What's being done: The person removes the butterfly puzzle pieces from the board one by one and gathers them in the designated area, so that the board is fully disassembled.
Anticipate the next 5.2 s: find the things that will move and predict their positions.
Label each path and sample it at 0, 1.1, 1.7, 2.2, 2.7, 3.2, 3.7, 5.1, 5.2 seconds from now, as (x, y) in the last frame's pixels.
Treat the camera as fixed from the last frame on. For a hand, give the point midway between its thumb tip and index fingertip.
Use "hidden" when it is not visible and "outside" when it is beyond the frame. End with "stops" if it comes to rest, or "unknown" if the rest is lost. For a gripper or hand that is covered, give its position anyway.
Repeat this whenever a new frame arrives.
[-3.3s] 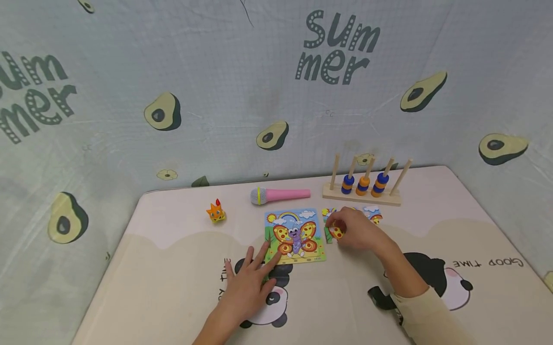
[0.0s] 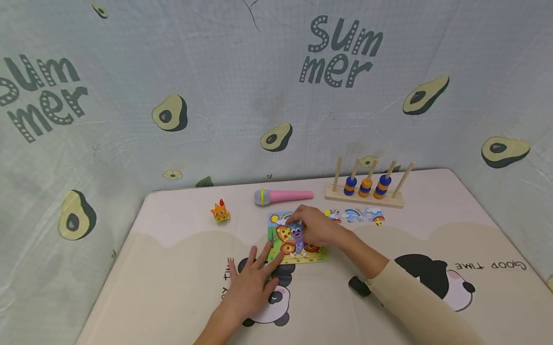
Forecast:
puzzle piece with purple butterfly face: (297, 233) (297, 232) (299, 233) (304, 231) (326, 229) (348, 232) (358, 234) stops
right hand: (292, 232) (291, 236) (290, 235) (300, 231) (321, 231) (343, 233) (353, 235) (353, 233) (348, 232)

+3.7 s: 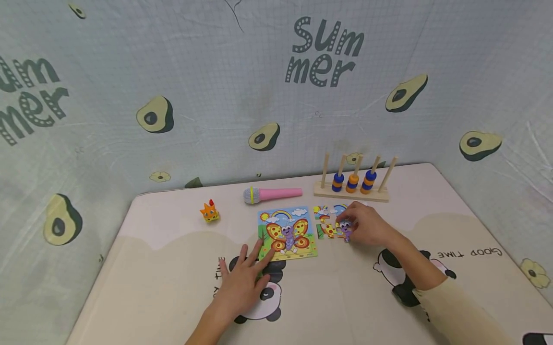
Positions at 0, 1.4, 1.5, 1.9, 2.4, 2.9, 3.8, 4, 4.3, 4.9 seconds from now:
right hand: (341, 230) (341, 228) (336, 227) (312, 228) (295, 232) stops

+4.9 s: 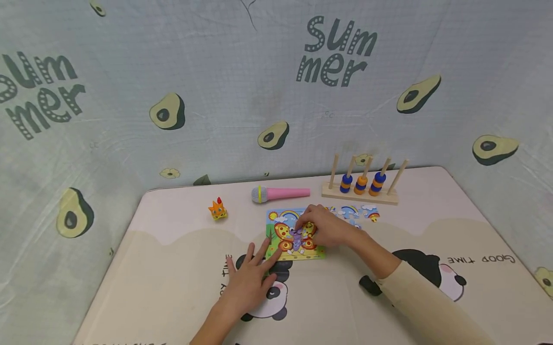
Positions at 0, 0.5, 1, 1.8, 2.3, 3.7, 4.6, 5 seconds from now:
puzzle piece with yellow right wing: (308, 229) (317, 229) (337, 228) (369, 228) (377, 228) stops
right hand: (302, 236) (313, 234) (331, 232) (364, 231) (372, 233) (373, 232) (318, 234) (293, 241)

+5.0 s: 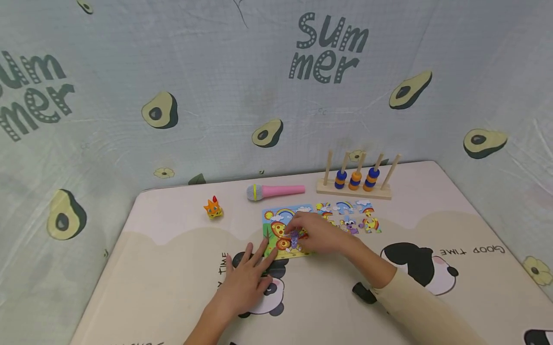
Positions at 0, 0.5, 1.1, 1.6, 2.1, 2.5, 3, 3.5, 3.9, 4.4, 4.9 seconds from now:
green corner puzzle piece with orange wing: (276, 246) (277, 247) (277, 247) (278, 246) (277, 246) (277, 246) (284, 243) (305, 241) (321, 241) (333, 244) (334, 248)
right hand: (289, 238) (275, 242) (274, 244) (275, 245) (273, 247) (272, 248) (281, 245) (299, 242) (317, 242) (328, 245) (331, 249)

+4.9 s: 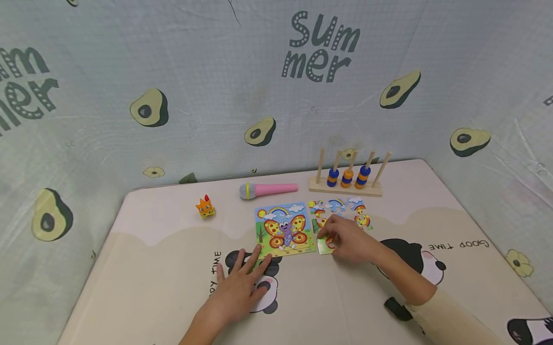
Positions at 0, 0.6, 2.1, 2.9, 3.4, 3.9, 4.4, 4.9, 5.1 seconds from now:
right hand: (324, 246) (323, 247) (300, 241) (281, 243) stops

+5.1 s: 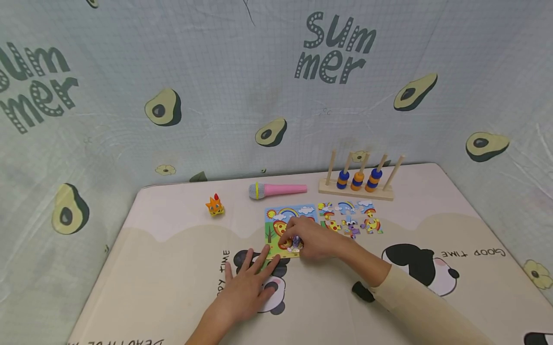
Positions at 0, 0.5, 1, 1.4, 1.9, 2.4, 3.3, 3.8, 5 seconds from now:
puzzle piece with purple butterfly body: (296, 244) (297, 243) (309, 242) (322, 240) (340, 241) (353, 243) (356, 247) (357, 247) hidden
right hand: (290, 248) (292, 246) (306, 244) (319, 242) (336, 242) (349, 245) (354, 249) (353, 250) (323, 243)

